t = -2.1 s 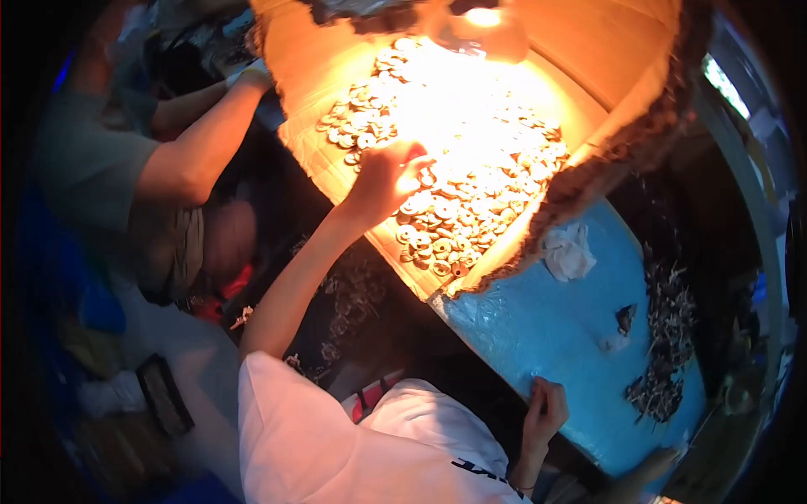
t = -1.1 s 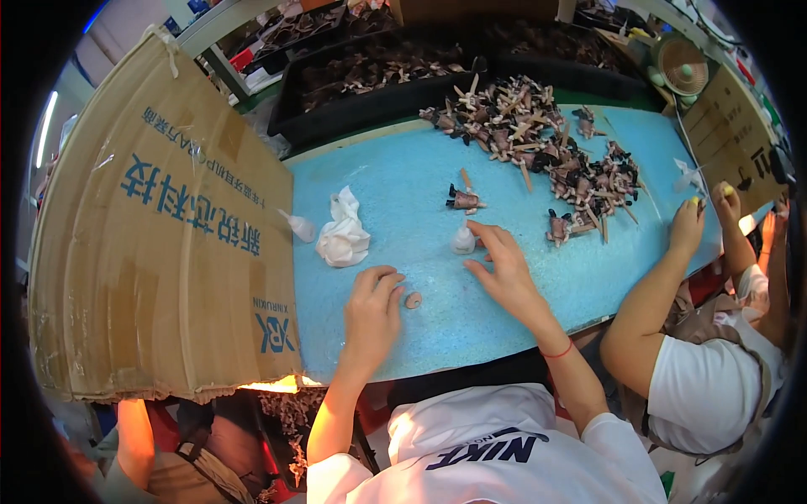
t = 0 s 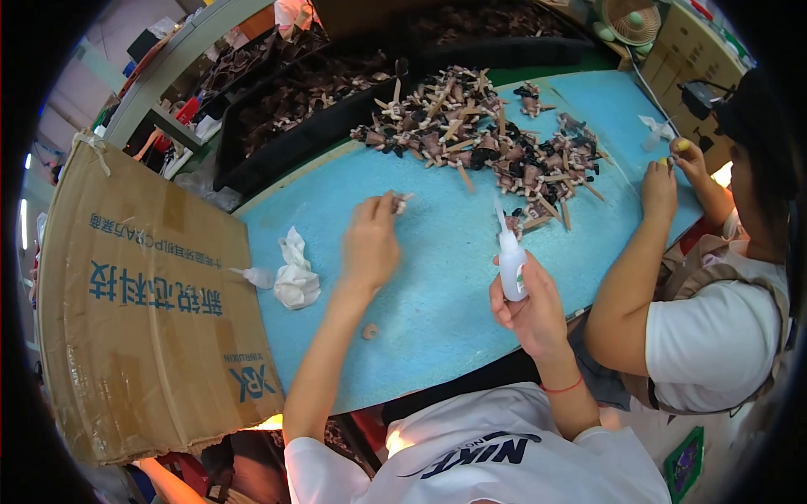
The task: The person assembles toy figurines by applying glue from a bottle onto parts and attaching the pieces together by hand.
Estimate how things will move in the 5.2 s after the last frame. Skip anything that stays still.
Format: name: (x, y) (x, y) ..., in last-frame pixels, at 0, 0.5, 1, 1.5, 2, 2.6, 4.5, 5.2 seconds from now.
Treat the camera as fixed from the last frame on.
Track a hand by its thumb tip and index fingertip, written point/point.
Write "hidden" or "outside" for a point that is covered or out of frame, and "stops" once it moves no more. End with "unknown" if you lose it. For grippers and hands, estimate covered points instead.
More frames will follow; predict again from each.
translucent glue bottle with long nozzle: (512, 265) (511, 241) (487, 231) (458, 190) (389, 198) (438, 364) (419, 389) (424, 390)
brown toy figurine with sword: (396, 203) (349, 290) (344, 331) (340, 346) (330, 346) (370, 344) hidden hidden
left hand: (386, 224)/(390, 194) (345, 310)/(349, 281) (344, 350)/(349, 322) (340, 364)/(343, 336) (330, 365)/(332, 333) (379, 362)/(371, 333) unknown
right hand: (528, 265)/(499, 265) (541, 235)/(510, 224) (540, 210)/(488, 194) (557, 140)/(450, 171) (424, 163)/(436, 161) (472, 377)/(498, 321) (436, 395)/(460, 367) (437, 399)/(459, 368)

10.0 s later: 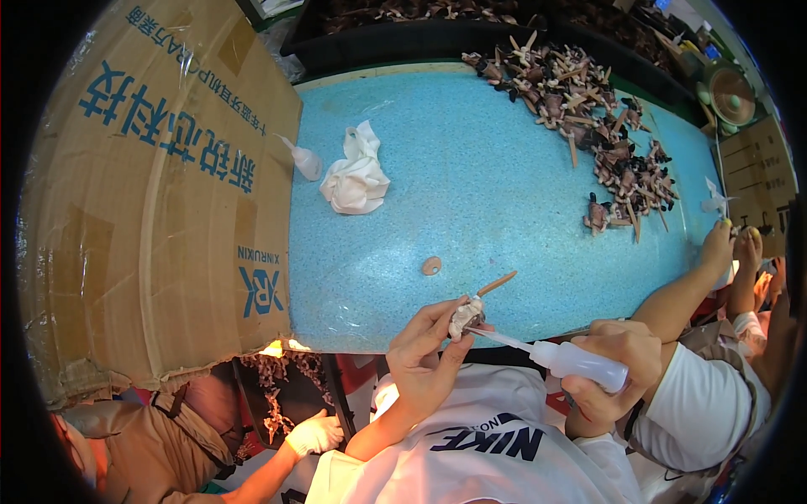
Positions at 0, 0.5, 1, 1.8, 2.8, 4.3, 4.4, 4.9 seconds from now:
translucent glue bottle with long nozzle: (580, 364) (583, 359) (590, 352) (589, 359) (483, 190) stops
brown toy figurine with sword: (467, 318) (463, 317) (466, 317) (464, 319) (369, 300) (424, 311) stops
small round beige toy part: (431, 265) (431, 265) (431, 265) (431, 265) (431, 265) (442, 321) stops
left hand: (464, 336)/(466, 307) (466, 336)/(466, 307) (467, 336)/(468, 306) (466, 338)/(466, 307) (370, 320)/(367, 290) (419, 325)/(410, 299) (416, 325)/(410, 299) (413, 324)/(413, 301)
right hand: (551, 382)/(577, 347) (549, 375)/(578, 346) (559, 364)/(588, 339) (556, 374)/(588, 347) (475, 207)/(480, 187) (455, 321)/(454, 300) (455, 321)/(452, 302) (452, 321)/(463, 298)

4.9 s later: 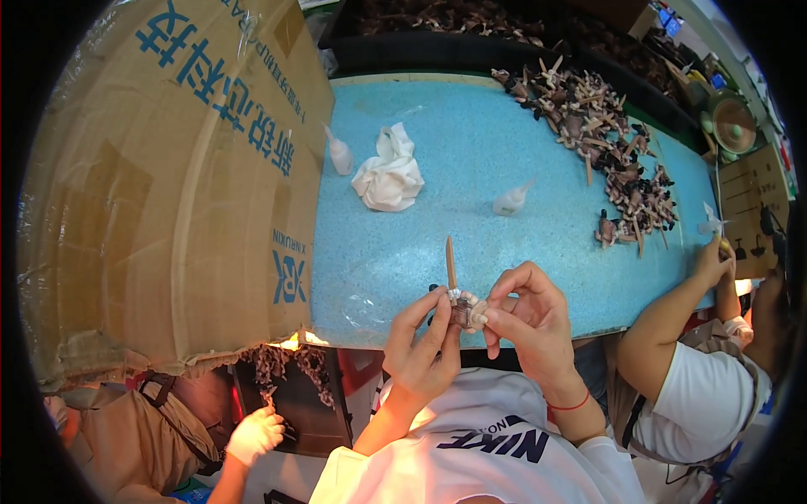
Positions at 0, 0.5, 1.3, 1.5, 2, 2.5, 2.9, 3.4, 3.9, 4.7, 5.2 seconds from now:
brown toy figurine with sword: (459, 310) (463, 307) (493, 318) (498, 321) (501, 319) (502, 322) (501, 321) (510, 318) (529, 318) (537, 318) (528, 305)
small round beige toy part: (478, 315) (482, 316) (509, 337) (514, 340) (516, 337) (517, 340) (515, 339) (526, 335) (543, 336) (549, 336) (523, 322)
left hand: (439, 321)/(448, 296) (444, 317)/(451, 291) (487, 338)/(492, 294) (494, 340)/(498, 295) (494, 338)/(498, 292) (490, 343)/(505, 292) (496, 339)/(499, 291) (509, 334)/(513, 289) (516, 342)/(538, 293) (518, 339)/(546, 292) (521, 330)/(523, 272)
right hand: (488, 315)/(497, 295) (490, 315)/(490, 290) (513, 332)/(514, 297) (516, 334)/(523, 286) (513, 333)/(523, 281) (516, 336)/(525, 281) (512, 333)/(525, 277) (521, 326)/(529, 275) (541, 329)/(544, 280) (552, 330)/(552, 279) (555, 331)/(553, 293)

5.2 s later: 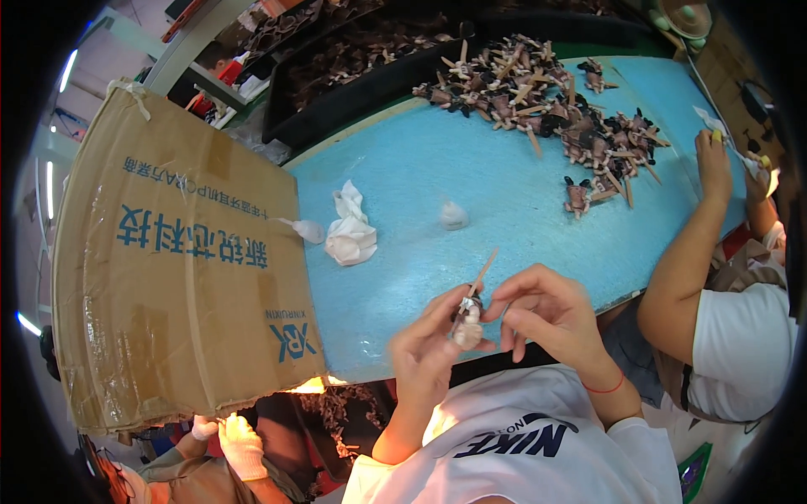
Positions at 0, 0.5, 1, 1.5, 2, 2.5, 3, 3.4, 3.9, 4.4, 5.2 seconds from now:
brown toy figurine with sword: (468, 318) (471, 321) (471, 333) (480, 341) (475, 337) (475, 341) (477, 342) (504, 331) (507, 334) (514, 339) (554, 357)
small round beige toy part: (467, 335) (448, 319) (447, 333) (458, 343) (472, 361) (477, 363) (483, 365) (512, 354) (516, 358) (523, 360) hidden
left hand: (460, 344)/(458, 286) (433, 330)/(472, 299) (409, 325)/(465, 320) (422, 343)/(485, 327) (497, 375)/(483, 312) (502, 360)/(469, 309) (478, 360)/(467, 311) (506, 358)/(485, 308) (514, 360)/(488, 317) (521, 365)/(493, 324) (556, 389)/(532, 355)
right hand: (502, 336)/(494, 298) (478, 346)/(483, 308) (487, 354)/(477, 327) (491, 353)/(485, 332) (504, 360)/(518, 297) (493, 359)/(505, 261) (490, 363)/(488, 263) (509, 346)/(533, 246) (511, 353)/(536, 253) (517, 357)/(548, 252) (561, 384)/(592, 267)

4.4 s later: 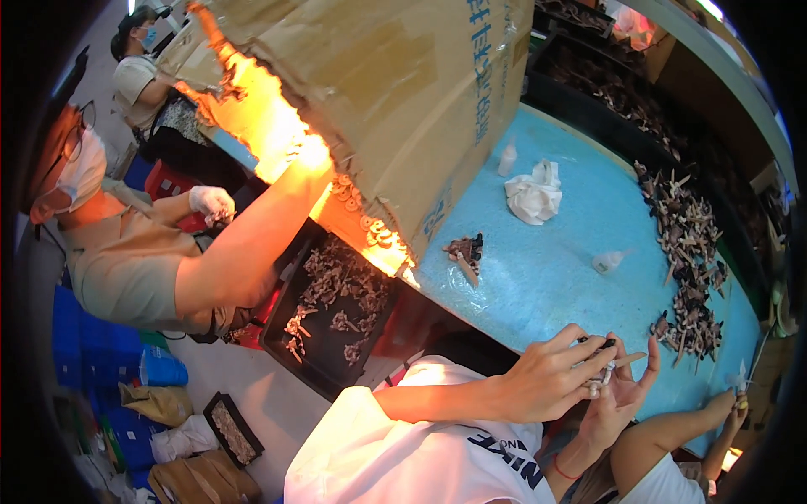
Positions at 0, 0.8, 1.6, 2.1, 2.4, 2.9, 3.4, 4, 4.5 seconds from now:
brown toy figurine with sword: (601, 369) (618, 399) (591, 372) (582, 367) (587, 369) (589, 370) (587, 372) (584, 375) (569, 383)
left hand: (589, 390)/(609, 348) (596, 424)/(623, 384) (575, 398)/(589, 353) (569, 392)/(578, 349) (571, 396)/(581, 354) (575, 397)/(584, 360) (574, 398)/(582, 361) (571, 400)/(584, 362) (553, 399)/(575, 361)
right hand: (601, 381)/(650, 340) (613, 418)/(668, 369) (585, 387)/(635, 345) (577, 380)/(629, 335) (583, 384)/(626, 339) (586, 387)/(630, 341) (579, 388)/(630, 342) (579, 389)/(629, 345) (566, 391)/(617, 351)

